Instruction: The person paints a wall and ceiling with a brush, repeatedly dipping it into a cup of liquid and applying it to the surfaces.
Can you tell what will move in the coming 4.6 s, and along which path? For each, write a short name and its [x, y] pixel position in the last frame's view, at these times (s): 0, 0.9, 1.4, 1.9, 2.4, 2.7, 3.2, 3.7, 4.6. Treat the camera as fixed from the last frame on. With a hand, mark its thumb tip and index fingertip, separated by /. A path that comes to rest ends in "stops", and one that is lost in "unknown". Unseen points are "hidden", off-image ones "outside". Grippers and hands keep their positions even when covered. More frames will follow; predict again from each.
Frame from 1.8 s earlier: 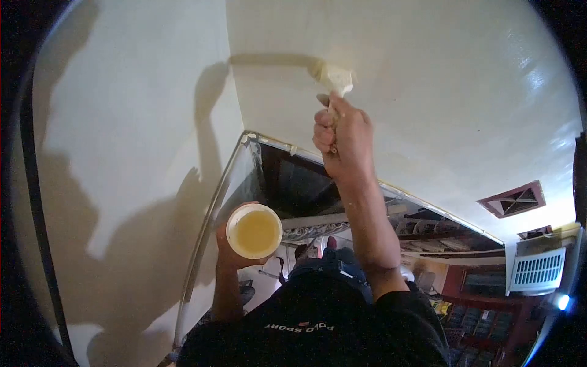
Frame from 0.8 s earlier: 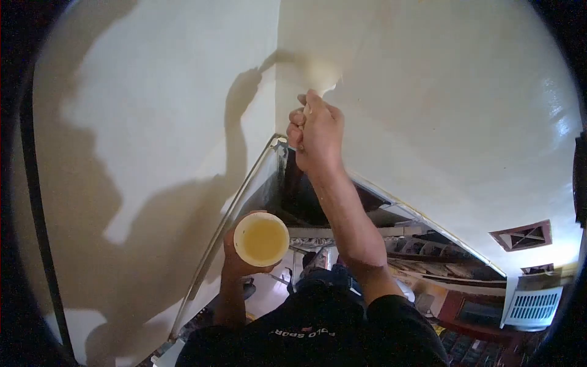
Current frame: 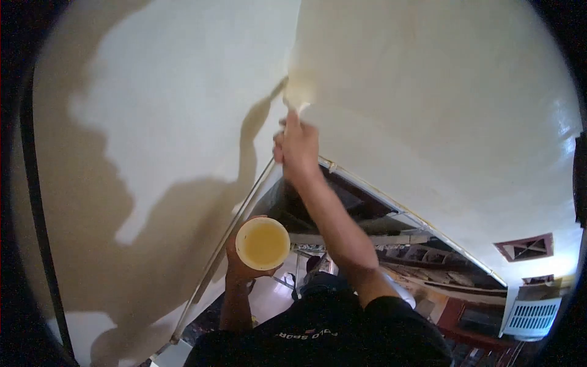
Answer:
paint-covered paintbrush: [295, 101] [355, 151] [422, 137] [403, 171] [444, 145] [404, 195] [496, 181] [456, 236] [477, 256]
white plastic paint cup: [262, 244] [286, 239] [319, 245] hidden hidden hidden hidden hidden [428, 273]
left hand: [281, 263]/[262, 223] [297, 266]/[276, 214] [328, 269]/[319, 222] unknown
right hand: [294, 112]/[278, 127] [351, 166]/[338, 178] [417, 160]/[396, 176] [401, 185]/[387, 199] [435, 169]/[411, 180] [400, 204]/[384, 216] [483, 200]/[460, 206] [451, 242]/[439, 246] [472, 264]/[460, 266]

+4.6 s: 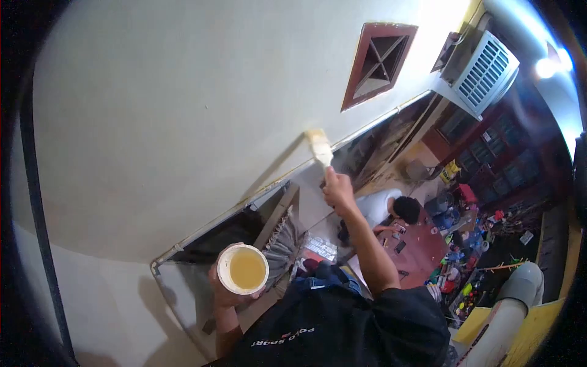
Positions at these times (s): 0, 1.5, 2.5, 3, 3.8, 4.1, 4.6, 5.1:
paint-covered paintbrush: [323, 154] hidden [520, 75] [377, 180] [305, 160] [270, 225] [267, 231] [278, 219]
white plastic paint cup: [242, 269] [286, 227] [343, 178] [288, 169] [224, 209] [243, 227] [266, 232] [265, 224]
left hand: [264, 287]/[237, 250] [312, 249]/[283, 206] [367, 200]/[339, 158] [306, 190]/[264, 157] [255, 221]/[211, 184] [269, 246]/[227, 202] [287, 239]/[254, 207] [289, 234]/[251, 201]

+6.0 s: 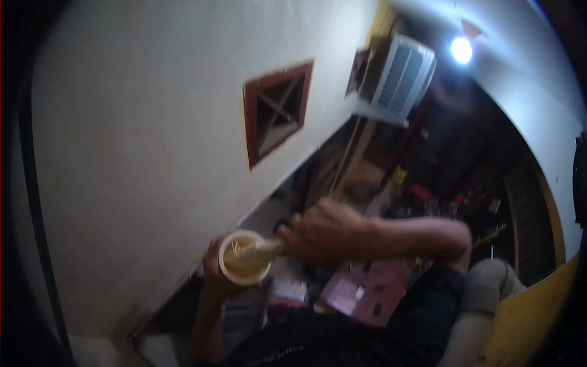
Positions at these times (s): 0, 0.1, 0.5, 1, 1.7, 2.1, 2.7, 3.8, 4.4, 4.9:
paint-covered paintbrush: [260, 251] [260, 254] [241, 271] [238, 275] [216, 255] [199, 253] [194, 244] [161, 185] hidden [93, 93]
white plastic paint cup: [245, 258] [244, 259] [232, 274] [225, 280] [176, 277] [160, 275] [154, 270] [135, 251] [136, 258] [141, 251]
left hand: [265, 274]/[238, 237] [265, 277]/[239, 237] [254, 290]/[223, 249] [246, 294]/[217, 256] [205, 289]/[163, 253] [190, 291]/[147, 251] [184, 286]/[142, 247] [166, 273]/[129, 230] [166, 275]/[132, 238] [168, 266]/[138, 235]
right hand: [296, 247]/[298, 232] [292, 244]/[301, 233] [263, 252]/[266, 248] [264, 271]/[268, 253] [243, 258]/[253, 247] [227, 257]/[243, 252] [226, 239]/[224, 232] [185, 184]/[221, 206] unknown

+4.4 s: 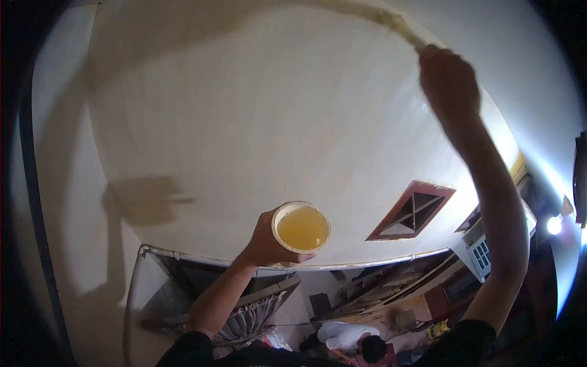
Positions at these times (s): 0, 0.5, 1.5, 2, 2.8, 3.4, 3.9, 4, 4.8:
paint-covered paintbrush: [407, 35] [363, 118] [329, 142] [419, 23] [334, 105] [361, 29] [359, 87] [378, 62] [348, 153]
white plastic paint cup: [301, 228] [300, 227] [295, 232] [295, 234] [296, 238] [294, 239] [291, 240] [291, 240] [287, 243]
left hand: [314, 255]/[310, 216] [313, 251]/[306, 216] [308, 256]/[303, 223] stops
right hand: [424, 55]/[434, 65] [392, 129]/[401, 133] [365, 152]/[371, 155] [445, 43]/[451, 45] [364, 113]/[370, 115] [385, 49]/[392, 55] [386, 91]/[396, 93] [405, 68]/[414, 70] [377, 162]/[387, 164]

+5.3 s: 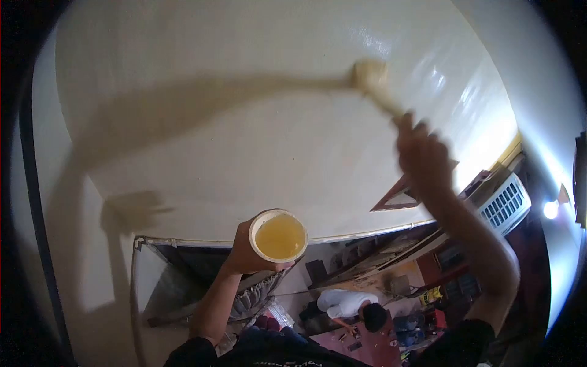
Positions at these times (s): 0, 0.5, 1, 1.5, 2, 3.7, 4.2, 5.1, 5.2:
paint-covered paintbrush: [380, 94] [374, 136] [360, 165] [347, 201] [354, 170] [394, 111] [425, 52] [461, 44] [452, 46]
white plastic paint cup: [278, 236] [270, 235] [279, 240] [262, 251] [253, 252] [259, 237] [259, 235] [289, 246] [290, 247]
left hand: [292, 262]/[286, 220] [284, 260]/[278, 220] [290, 264]/[288, 225] [271, 276]/[270, 236] [266, 276]/[261, 237] [271, 263]/[269, 226] [271, 259]/[267, 222] [302, 271]/[298, 229] [304, 277]/[296, 232]
right hand: [407, 126]/[417, 114] [399, 159]/[409, 149] [357, 188]/[360, 204] [345, 213]/[346, 223] [353, 190]/[360, 196] [401, 138]/[402, 133] [442, 86]/[440, 91] [459, 59]/[453, 74] [449, 53]/[448, 72]

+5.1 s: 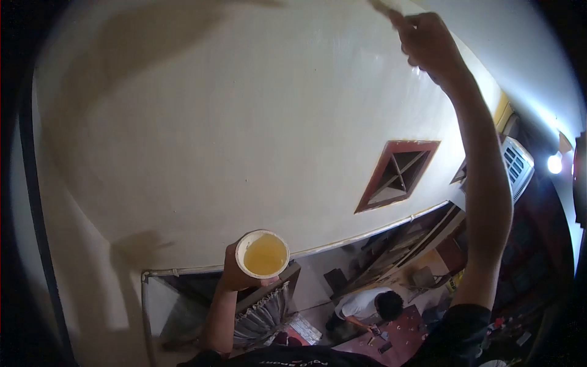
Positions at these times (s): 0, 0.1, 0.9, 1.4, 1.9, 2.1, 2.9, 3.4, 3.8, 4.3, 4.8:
paint-covered paintbrush: [385, 11] [377, 18] [335, 189] [343, 209] [386, 148] [377, 152] [388, 142] [324, 207] outside [275, 213] outside
white plastic paint cup: [262, 254] [264, 256] [270, 269] [278, 263] [289, 254] [297, 252] [293, 250] [248, 254] [216, 260] [211, 266] [211, 267]
left hand: [279, 277]/[269, 238] [282, 283]/[269, 241] [287, 290]/[272, 249] [295, 285]/[282, 246] [306, 275]/[295, 235] [312, 274]/[302, 234] [309, 269]/[298, 230] [268, 275]/[254, 239] [235, 282]/[219, 245] [228, 287]/[217, 251] [227, 288]/[214, 251]
right hand: [386, 27]/[388, 45] [374, 25]/[384, 45] [337, 200]/[341, 206] [346, 222]/[347, 226] [390, 162]/[390, 177] [380, 167]/[382, 177] [393, 162]/[391, 173] [347, 226]/[346, 215] [346, 14]/outside [308, 217]/[298, 197] [377, 19]/outside

